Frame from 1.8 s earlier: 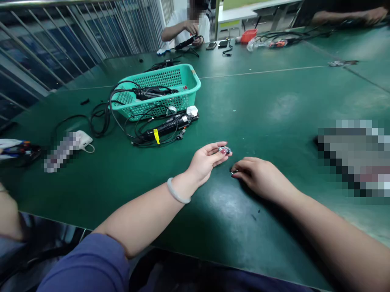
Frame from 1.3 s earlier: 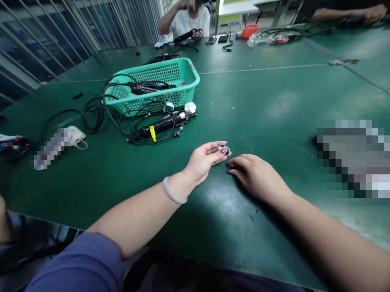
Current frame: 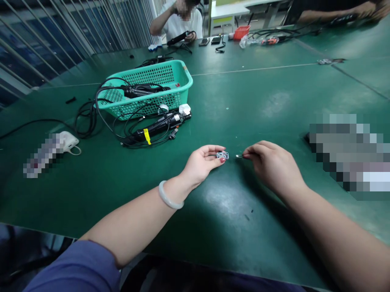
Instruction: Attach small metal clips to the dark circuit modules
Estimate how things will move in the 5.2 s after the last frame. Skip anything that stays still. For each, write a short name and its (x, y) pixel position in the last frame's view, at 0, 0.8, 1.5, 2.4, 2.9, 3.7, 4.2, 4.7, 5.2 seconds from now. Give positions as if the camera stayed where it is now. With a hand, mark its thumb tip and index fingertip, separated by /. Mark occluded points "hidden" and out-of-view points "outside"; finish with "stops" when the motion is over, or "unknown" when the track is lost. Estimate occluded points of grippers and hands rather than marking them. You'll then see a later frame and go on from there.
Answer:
small dark circuit module: (222, 155) (221, 157) (223, 155) (220, 151) (199, 150) (155, 162) (214, 148) (220, 158) (216, 155)
rectangular metal clip: (239, 156) (223, 157) (224, 155) (222, 152) (230, 165) (245, 189) stops
left hand: (228, 160)/(224, 149) (231, 164)/(225, 153) (228, 160)/(225, 148) (222, 152)/(221, 144) (198, 150)/(200, 145) (159, 159)/(161, 155) (222, 146)/(228, 144) (222, 151)/(227, 147) (217, 152)/(219, 148)
right hand: (247, 153)/(242, 157) (233, 155)/(227, 157) (230, 156)/(225, 153) (224, 158)/(226, 153) (228, 156)/(229, 152) (232, 154)/(227, 152) (244, 150)/(236, 150) (229, 167)/(223, 165) (222, 167)/(215, 166)

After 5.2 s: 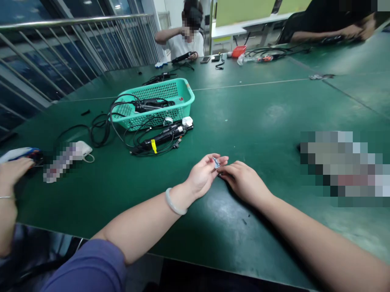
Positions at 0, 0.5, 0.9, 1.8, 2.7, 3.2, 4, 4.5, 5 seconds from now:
small dark circuit module: (216, 163) (221, 165) (222, 168) (225, 169) (224, 169) (224, 168) (226, 169) (218, 165) (217, 165)
left hand: (217, 160)/(219, 157) (221, 162)/(223, 157) (221, 165)/(224, 160) (231, 179)/(231, 162) (230, 174)/(230, 159) (231, 176)/(229, 158) (230, 177)/(231, 159) (224, 172)/(226, 160) (223, 171)/(222, 161)
right hand: (222, 174)/(216, 173) (235, 169)/(229, 168) (229, 172)/(231, 170) (231, 168)/(229, 167) (230, 168)/(230, 171) (231, 169)/(230, 170) (230, 170)/(230, 171) (233, 170)/(232, 168) (241, 174)/(240, 177)

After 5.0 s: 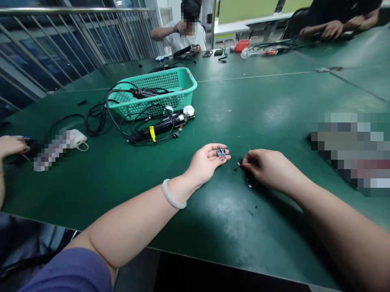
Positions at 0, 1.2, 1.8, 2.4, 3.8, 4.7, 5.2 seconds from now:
small dark circuit module: (221, 152) (226, 156) (229, 163) (229, 158) (229, 162) stops
left hand: (228, 159)/(226, 148) (236, 164)/(228, 152) (244, 173)/(232, 160) (240, 165)/(230, 154) (239, 170)/(230, 160) (238, 170)/(231, 160) (238, 167)/(232, 158)
right hand: (246, 163)/(246, 167) (246, 172)/(245, 179) (236, 159)/(234, 163) (247, 161)/(243, 159) (243, 162)/(243, 167) (242, 161)/(235, 162) (239, 161)/(234, 163)

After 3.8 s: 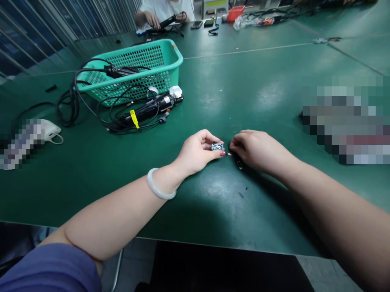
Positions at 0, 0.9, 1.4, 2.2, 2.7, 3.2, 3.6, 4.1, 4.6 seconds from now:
small dark circuit module: (217, 147) (217, 148) (217, 147) (210, 135) (215, 139) stops
tiny metal contact clip: (229, 154) (222, 144) (220, 145) hidden hidden hidden hidden hidden hidden
left hand: (227, 154)/(218, 145) (227, 154)/(219, 144) (226, 151)/(220, 142) (217, 134)/(213, 131) (219, 143)/(216, 134) (225, 145)/(212, 138) stops
right hand: (232, 146)/(232, 151) (230, 145)/(224, 146) (227, 145)/(222, 147) (229, 154)/(225, 157) (227, 153)/(227, 157) (229, 140)/(227, 141) (226, 139)/(226, 142) (230, 140)/(226, 143) (230, 139)/(226, 143)

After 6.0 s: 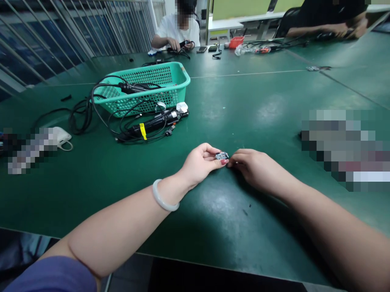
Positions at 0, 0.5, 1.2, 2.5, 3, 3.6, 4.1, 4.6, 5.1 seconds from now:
small dark circuit module: (222, 156) (222, 156) (224, 159) (225, 160) (224, 159) (225, 160) (223, 157) (218, 151) (179, 148)
rectangular metal clip: hidden hidden (238, 158) (237, 154) (236, 153) (227, 160) (225, 157) (220, 151) (182, 168)
left hand: (230, 162)/(218, 154) (231, 163)/(218, 154) (232, 166)/(221, 157) (231, 167)/(223, 158) (231, 166)/(222, 157) (231, 167)/(223, 157) (231, 163)/(221, 154) (219, 150)/(219, 144) (176, 148)/(178, 142)
right hand: (237, 163)/(229, 169) (234, 161)/(235, 163) (251, 154)/(244, 159) (249, 152)/(238, 154) (246, 151)/(242, 155) (236, 155)/(231, 159) (233, 158)/(226, 155) (222, 157)/(221, 152) (230, 156)/(229, 146)

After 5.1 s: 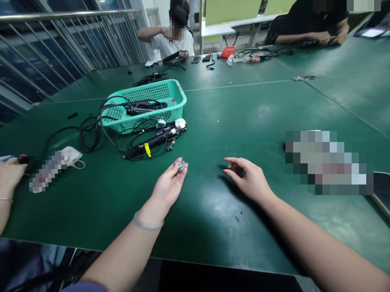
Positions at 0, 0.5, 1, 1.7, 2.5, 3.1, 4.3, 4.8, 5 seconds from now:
small dark circuit module: (181, 165) (151, 188) (172, 178) (204, 163) (217, 167) (221, 172) (219, 173) (207, 162) (209, 162)
rectangular metal clip: (214, 175) (212, 183) stops
left hand: (178, 165)/(180, 160) (157, 189)/(155, 185) unknown
right hand: (225, 171)/(223, 162) (230, 167)/(224, 162) (229, 167)/(224, 163) (229, 170)/(223, 167) (229, 168)/(224, 169) (226, 170)/(225, 174) (226, 172)/(223, 173) (223, 180)/(220, 178) (222, 178)/(221, 181)

